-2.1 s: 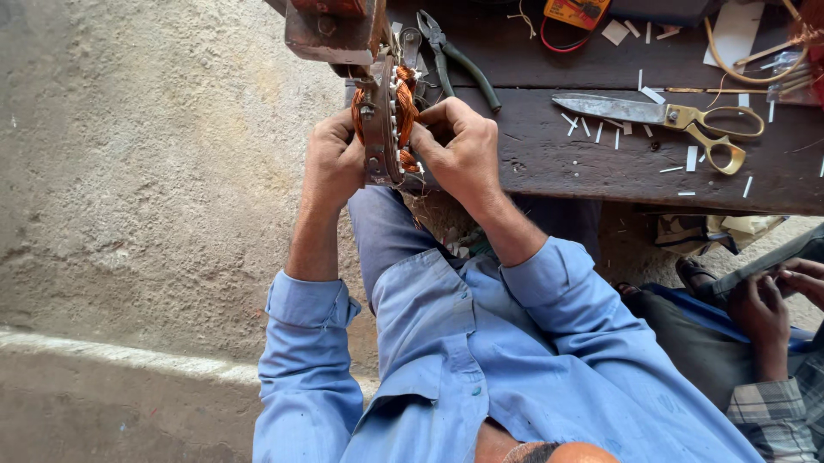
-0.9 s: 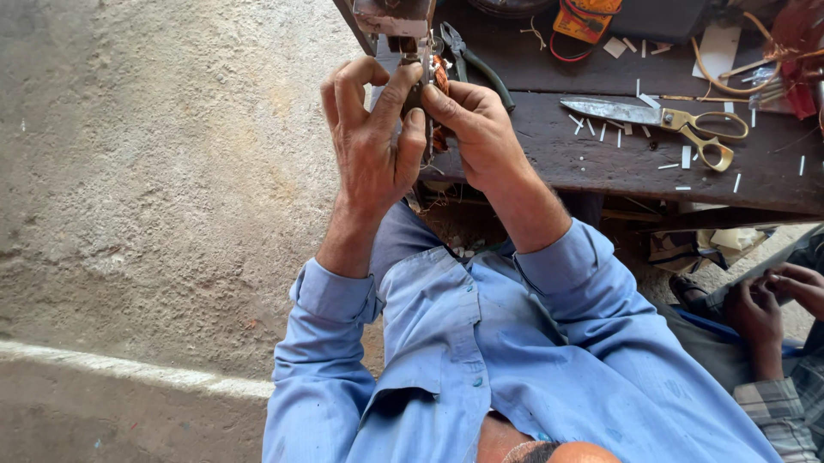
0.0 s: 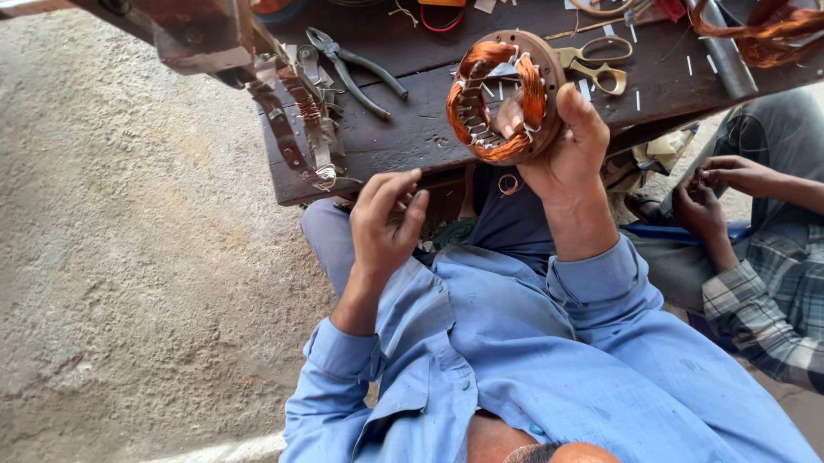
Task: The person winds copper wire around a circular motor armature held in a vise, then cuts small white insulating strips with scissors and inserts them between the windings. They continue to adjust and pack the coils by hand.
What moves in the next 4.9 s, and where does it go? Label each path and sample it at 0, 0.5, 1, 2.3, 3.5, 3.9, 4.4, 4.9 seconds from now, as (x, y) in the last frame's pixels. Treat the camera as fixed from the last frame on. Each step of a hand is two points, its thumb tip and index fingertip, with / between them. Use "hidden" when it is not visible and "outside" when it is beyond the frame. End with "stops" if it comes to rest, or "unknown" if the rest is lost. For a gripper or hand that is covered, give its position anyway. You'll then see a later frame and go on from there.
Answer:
copper-wound ring stator: (506, 98) (491, 116) (471, 122) (431, 114) (439, 108) stops
left hand: (420, 198)/(415, 175) (462, 137)/(451, 110) (444, 119)/(438, 98) (394, 110)/(397, 86) (427, 95)/(395, 50) (426, 81)/(412, 58) (425, 71)/(411, 57) (426, 79)/(423, 66)
right hand: (578, 88)/(522, 82) (545, 136)/(504, 132) (497, 164)/(481, 134) (427, 167)/(441, 125) (438, 62)/(436, 23) (439, 83)/(449, 64) (439, 81)/(449, 70) (439, 74)/(448, 67)

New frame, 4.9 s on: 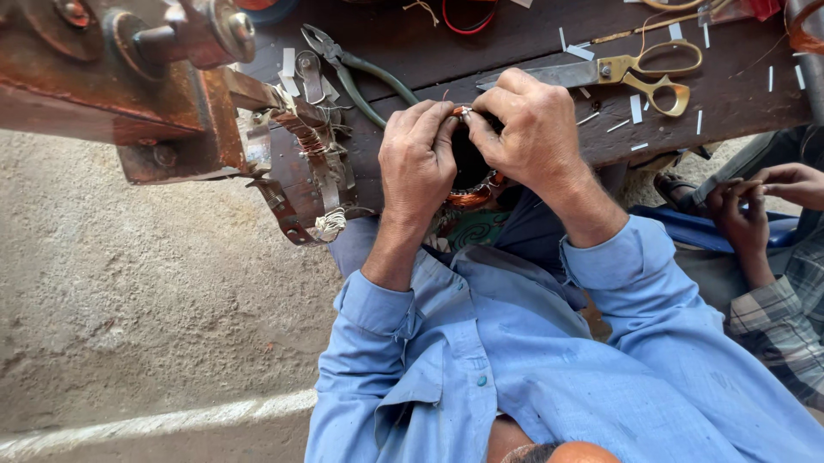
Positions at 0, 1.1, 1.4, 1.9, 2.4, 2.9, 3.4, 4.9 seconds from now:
copper-wound ring stator: (466, 157) (466, 168) (468, 173) (471, 175) (471, 171) stops
left hand: (451, 120)/(448, 105) (453, 132)/(434, 96) (477, 130)/(483, 105) (484, 123)/(493, 110) (484, 119)/(498, 106) (477, 109)/(499, 98) (474, 101)/(499, 102) (518, 190)/(527, 170)
right hand: (467, 114)/(478, 105) (533, 119)/(538, 105) (604, 85)/(599, 71) (603, 83)/(605, 65) (513, 105)/(520, 95) (500, 129)/(502, 115) (503, 91)/(508, 83) (546, 194)/(543, 172)

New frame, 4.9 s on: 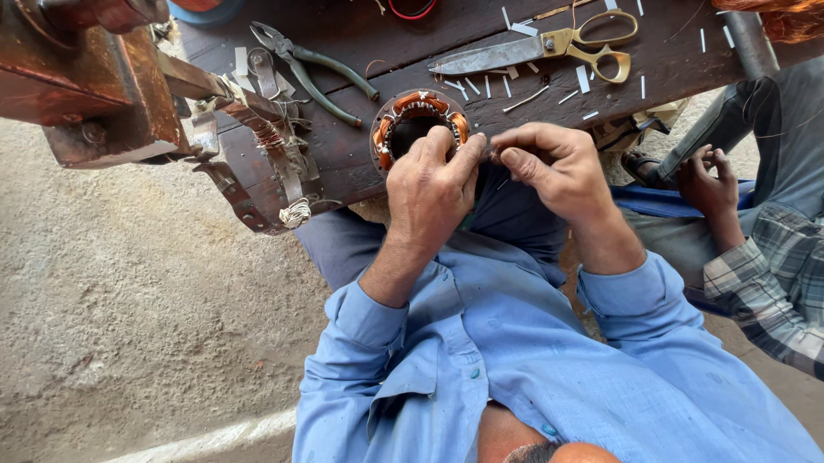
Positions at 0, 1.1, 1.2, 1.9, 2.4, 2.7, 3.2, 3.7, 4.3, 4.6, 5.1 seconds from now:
left hand: (475, 157)/(481, 135) (376, 131)/(361, 108) (383, 136)/(358, 106) (344, 122)/(348, 117) (331, 121)/(339, 114) (356, 109)/(353, 86) (380, 111)/(359, 71) (381, 115)/(373, 90) (388, 111)/(380, 94) (389, 114)/(392, 101) (394, 112)/(364, 45)
right hand: (502, 158)/(498, 138) (499, 117)/(504, 100) (514, 88)/(518, 59) (405, 91)/(392, 74) (399, 105)/(394, 89) (408, 107)/(398, 94) (399, 105)/(389, 81) (388, 87)/(360, 62) (414, 83)/(416, 72) (413, 79)/(415, 72) (406, 70)/(406, 61)

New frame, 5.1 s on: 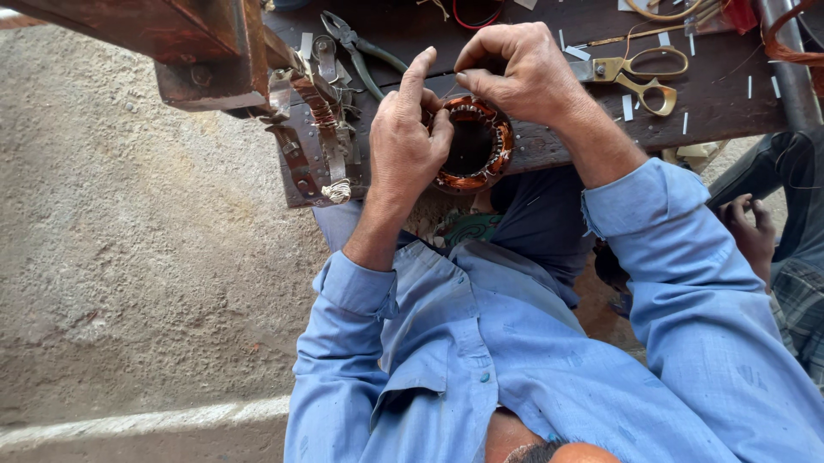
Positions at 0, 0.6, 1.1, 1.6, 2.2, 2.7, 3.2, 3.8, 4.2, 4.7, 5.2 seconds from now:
left hand: (442, 113)/(427, 46) (448, 106)/(436, 63) (451, 106)/(446, 88) (455, 103)/(465, 85) (458, 104)/(437, 29) (462, 104)/(437, 30) (462, 105)/(441, 33) (457, 106)/(457, 78) (458, 108)/(454, 87) (455, 109)/(457, 95) (455, 107)/(456, 94)
right hand: (461, 76)/(462, 68) (465, 43)/(458, 38) (478, 52)/(467, 54) (507, 74)/(482, 80) (478, 51)/(478, 24) (474, 87)/(472, 74) (471, 83)/(469, 73) (478, 94)/(473, 86) (478, 96)/(475, 91) (476, 96)/(473, 91) (470, 115)/(478, 83)

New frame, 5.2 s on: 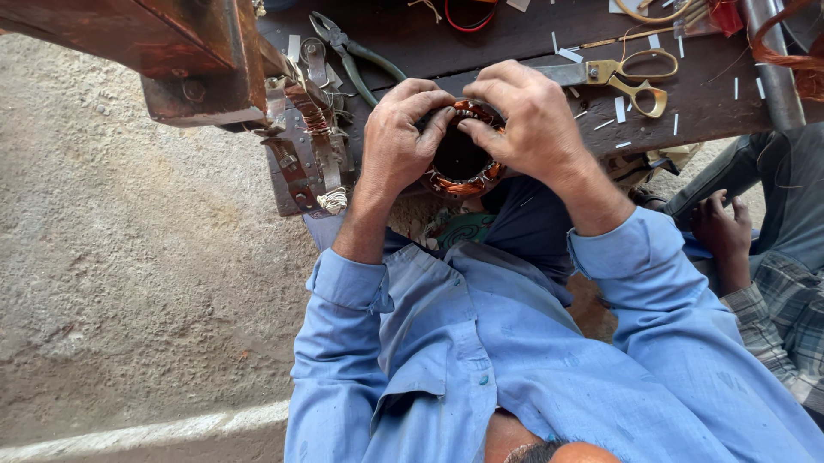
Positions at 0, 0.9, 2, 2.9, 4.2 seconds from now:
left hand: (451, 113)/(451, 100) (454, 113)/(450, 104) (406, 134)/(410, 103) (426, 153)/(418, 136) (454, 234)/(443, 180)
right hand: (466, 121)/(474, 89) (469, 117)/(475, 107) (465, 117)/(461, 102) (438, 141)/(425, 128) (480, 212)/(489, 176)

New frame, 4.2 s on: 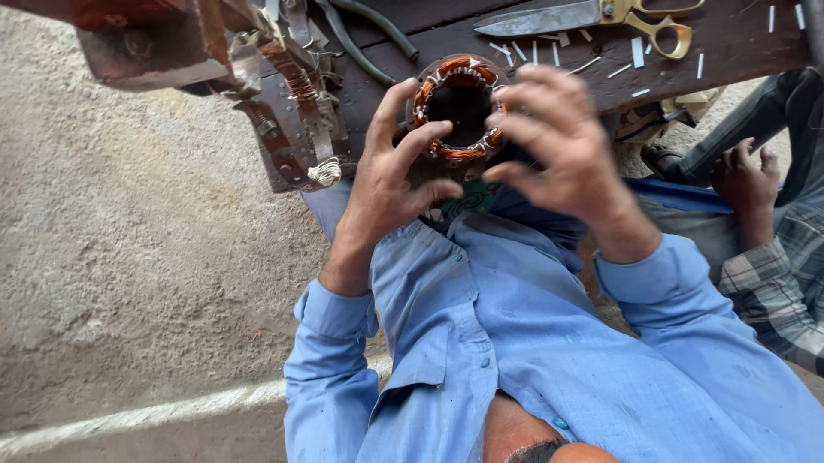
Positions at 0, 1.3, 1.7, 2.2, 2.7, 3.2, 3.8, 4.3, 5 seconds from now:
copper-wound ring stator: (458, 111) (457, 98) (454, 112) (451, 110) (446, 103) (443, 105) (452, 103) (459, 103) (470, 100)
left hand: (462, 193)/(447, 134) (474, 149)/(418, 94) (459, 151)/(473, 125) (451, 154)/(444, 112) (445, 148)/(446, 113) (434, 147)/(430, 107) (439, 147)/(453, 108) (440, 150)/(466, 107) (453, 147)/(465, 80)
right hand: (490, 167)/(498, 125) (501, 110)/(496, 71) (474, 101)/(465, 53) (486, 92)/(498, 66) (470, 85)/(475, 64) (465, 78)/(467, 52) (472, 72)/(481, 44) (490, 57)/(471, 18) (552, 51)/outside

